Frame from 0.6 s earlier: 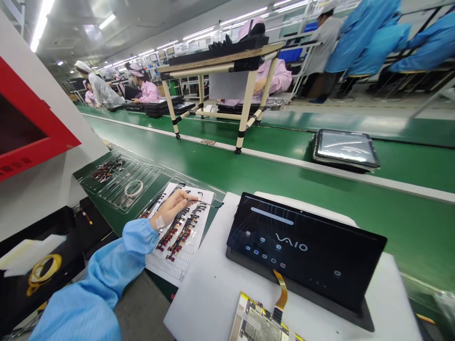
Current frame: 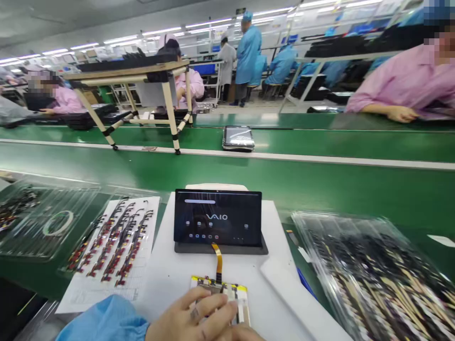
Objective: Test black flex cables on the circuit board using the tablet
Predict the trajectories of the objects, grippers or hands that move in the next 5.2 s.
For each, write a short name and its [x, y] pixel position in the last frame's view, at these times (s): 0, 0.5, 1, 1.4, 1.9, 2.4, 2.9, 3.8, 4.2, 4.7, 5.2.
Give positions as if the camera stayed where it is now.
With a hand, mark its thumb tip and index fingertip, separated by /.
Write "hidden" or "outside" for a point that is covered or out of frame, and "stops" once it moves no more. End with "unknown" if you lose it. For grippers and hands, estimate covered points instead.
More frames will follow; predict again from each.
black flex cable: hidden [271, 306] [248, 285] [247, 283] [243, 280] [243, 281] [243, 281] [237, 278] [236, 280] [238, 280] [242, 284]
left hand: [228, 324]/[231, 327] [256, 334]/[267, 333] [235, 314]/[241, 317] [235, 312]/[241, 313] [232, 315]/[239, 314] [233, 316]/[239, 314] [233, 312]/[237, 313] [232, 311]/[242, 311] [233, 312]/[241, 310] [233, 314]/[240, 309] [235, 325]/[242, 315]

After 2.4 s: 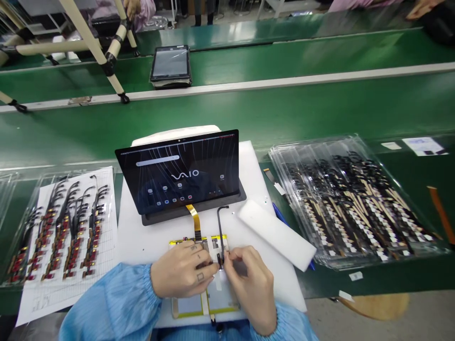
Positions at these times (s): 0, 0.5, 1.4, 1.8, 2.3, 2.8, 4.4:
white foam block: [276, 235] [276, 235] [276, 235] [276, 235] [276, 235] [276, 235] [227, 278]
left hand: [213, 272]/[219, 266] [212, 270]/[218, 266] [213, 267]/[222, 262] [213, 268]/[221, 262] [213, 270]/[220, 262] [216, 278]/[222, 265] [215, 291]/[223, 270]
right hand: [230, 251]/[231, 263] [228, 252]/[228, 266] [232, 264]/[219, 255] [234, 262]/[223, 256] [234, 264]/[225, 257] [241, 272]/[229, 263] unknown

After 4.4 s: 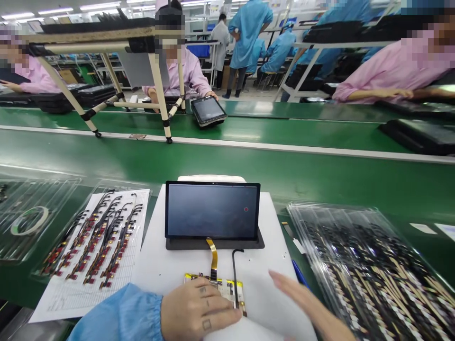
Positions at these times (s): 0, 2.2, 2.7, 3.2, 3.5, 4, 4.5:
white foam block: [240, 332] hidden hidden [221, 321] [225, 327] [223, 326] [218, 324]
left hand: [230, 338]/[241, 315] [219, 322]/[229, 307] [220, 319]/[229, 307] [218, 316]/[230, 305] [216, 326]/[232, 306] [212, 331]/[231, 304] [210, 330]/[229, 308]

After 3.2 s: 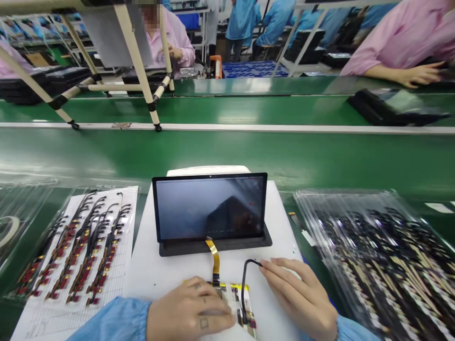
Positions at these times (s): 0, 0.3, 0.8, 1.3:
white foam block: [226, 336] outside outside [222, 337]
left hand: [223, 336]/[237, 322] outside/[239, 322] outside/[238, 321] outside/[235, 321]

